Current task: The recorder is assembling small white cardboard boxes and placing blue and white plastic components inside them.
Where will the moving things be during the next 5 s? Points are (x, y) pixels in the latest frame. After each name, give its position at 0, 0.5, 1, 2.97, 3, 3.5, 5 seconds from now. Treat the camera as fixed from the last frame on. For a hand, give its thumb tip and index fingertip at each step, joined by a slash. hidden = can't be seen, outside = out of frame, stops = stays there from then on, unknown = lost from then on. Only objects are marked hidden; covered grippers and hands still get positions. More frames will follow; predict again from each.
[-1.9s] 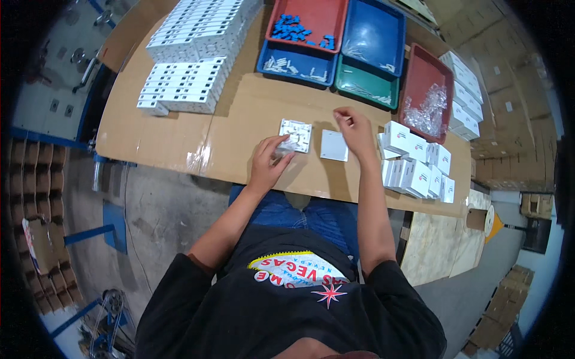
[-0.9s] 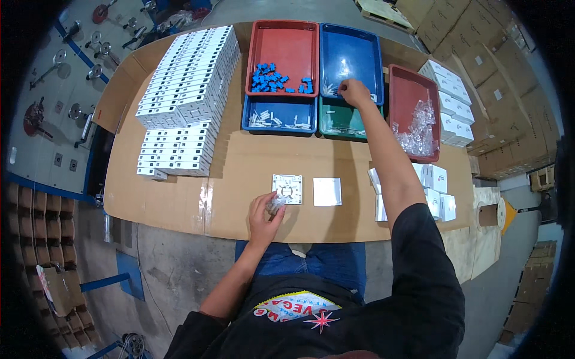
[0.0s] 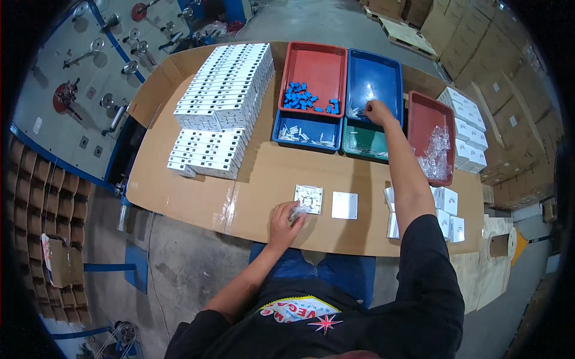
thin clear plastic sleeve: hidden (338, 152) (303, 203) hidden hidden hidden hidden
small white plastic wall plug: hidden hidden hidden (315, 158) (314, 165) (305, 203) hidden
right hand: (363, 113)/(364, 112) (343, 152)/(343, 151) (305, 202)/(307, 201) (315, 155)/(310, 147) (316, 165)/(312, 158) (307, 205)/(307, 201) (364, 137)/(364, 133)

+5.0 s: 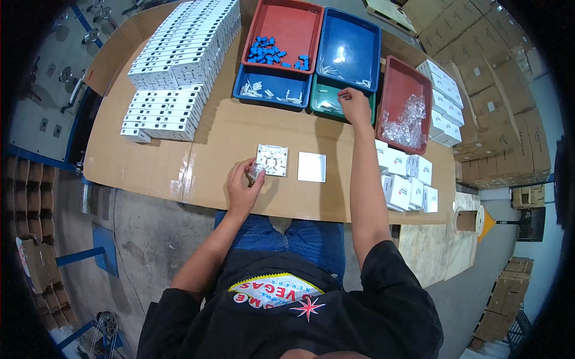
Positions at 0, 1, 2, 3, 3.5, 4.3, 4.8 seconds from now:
thin white plastic strip: hidden (331, 105) (269, 154) hidden hidden hidden hidden
thin clear plastic sleeve: hidden hidden hidden hidden (357, 61) (265, 160) hidden
right hand: (338, 98)/(339, 95) (332, 106)/(335, 106) (273, 154)/(274, 152) (340, 70)/(339, 66) (349, 62)/(351, 59) (267, 162)/(269, 158) (267, 168)/(271, 164)

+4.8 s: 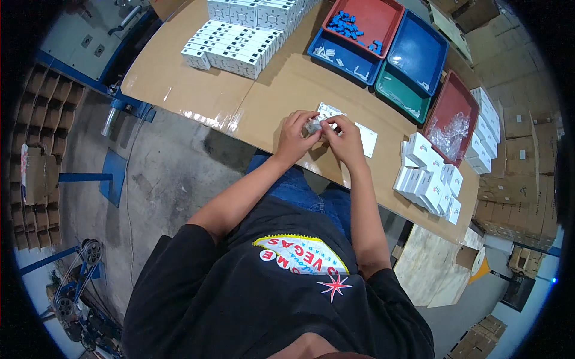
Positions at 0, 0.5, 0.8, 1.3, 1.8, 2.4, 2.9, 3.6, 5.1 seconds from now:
small clear plastic parts bag: (312, 127) (319, 133) (328, 142) (339, 153) (333, 158) stops
left hand: (319, 133)/(317, 115) (323, 134)/(322, 120) (325, 134)/(326, 133) (333, 149)/(336, 145) (330, 149)/(332, 149) (330, 154)/(332, 151) stops
right hand: (322, 126)/(326, 124) (330, 138)/(330, 138) (339, 142)/(340, 140) (347, 154)/(347, 146) (342, 157)/(341, 154) (342, 158)/(341, 155) (342, 158)/(341, 155) stops

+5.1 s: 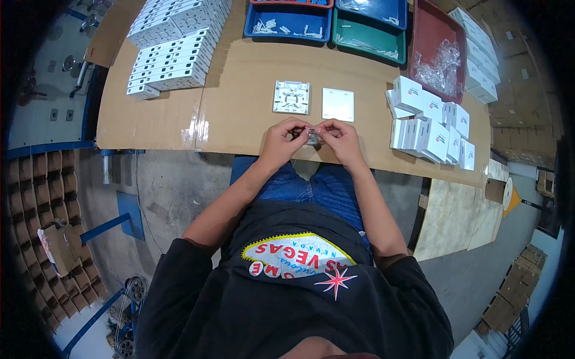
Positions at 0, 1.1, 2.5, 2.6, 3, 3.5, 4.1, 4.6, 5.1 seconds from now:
small clear plastic parts bag: (313, 136) (313, 138) (294, 99) (293, 99) (294, 104) (296, 103) (298, 106) (293, 105) (293, 105)
left hand: (308, 132)/(309, 128) (308, 132)/(307, 129) (288, 103)/(290, 93) (288, 103)/(288, 94) (287, 104)/(284, 100) (287, 103)/(287, 98) (290, 110)/(292, 102) (289, 116)/(289, 102) (290, 119)/(290, 101)
right hand: (317, 130)/(317, 130) (320, 133)/(317, 130) (304, 97)/(302, 93) (304, 98)/(302, 94) (301, 103)/(303, 101) (302, 102)/(302, 100) (305, 112)/(304, 106) stops

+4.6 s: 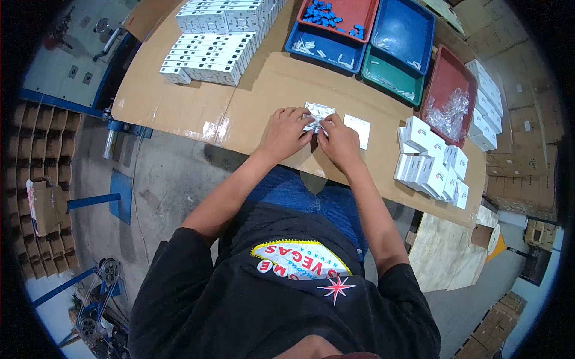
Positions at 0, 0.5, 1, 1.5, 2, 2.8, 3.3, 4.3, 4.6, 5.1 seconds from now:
white square box lid with logo: (358, 130) (358, 130) (358, 130) (358, 130) (358, 130) (358, 130) (358, 130) (359, 134) (377, 136) (366, 136)
left hand: (309, 133)/(311, 120) (310, 136)/(313, 119) (310, 132)/(311, 117) (306, 124)/(304, 113) (309, 127)/(309, 117) (310, 125)/(311, 115) (314, 133)/(312, 108) (319, 140)/(309, 105) (322, 142)/(309, 109) (313, 123)/(303, 112)
right hand: (321, 132)/(323, 126) (320, 133)/(321, 125) (320, 132)/(321, 125) (320, 132)/(322, 127) (321, 131)/(322, 126) (321, 130)/(322, 125) (324, 131)/(324, 125) (361, 134)/(367, 131) (388, 133)/(368, 120) (384, 128)/(363, 114)

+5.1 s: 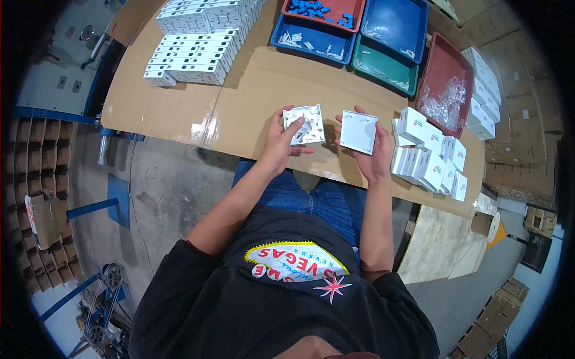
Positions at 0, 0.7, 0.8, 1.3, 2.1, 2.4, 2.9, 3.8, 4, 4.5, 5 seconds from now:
white square box lid with logo: (358, 132) (321, 125) (320, 124) (313, 124) (312, 125) stops
left hand: (302, 120)/(292, 108) (286, 114)/(303, 111) (281, 113)/(305, 109) (282, 117)/(308, 107) (294, 116)/(309, 107) (292, 115)/(322, 120) (288, 115)/(318, 116) (291, 115)/(322, 120) (291, 115)/(322, 120) (290, 115)/(318, 116) (301, 123)/(318, 120)
right hand: (378, 121)/(355, 107) (306, 128)/(331, 106) (304, 127)/(330, 104) (300, 129)/(325, 105) (311, 130)/(324, 109) (314, 153)/(317, 116) (314, 150)/(318, 117) (312, 154)/(314, 120) (313, 155)/(314, 120) (311, 156)/(311, 120) (316, 155)/(315, 120)

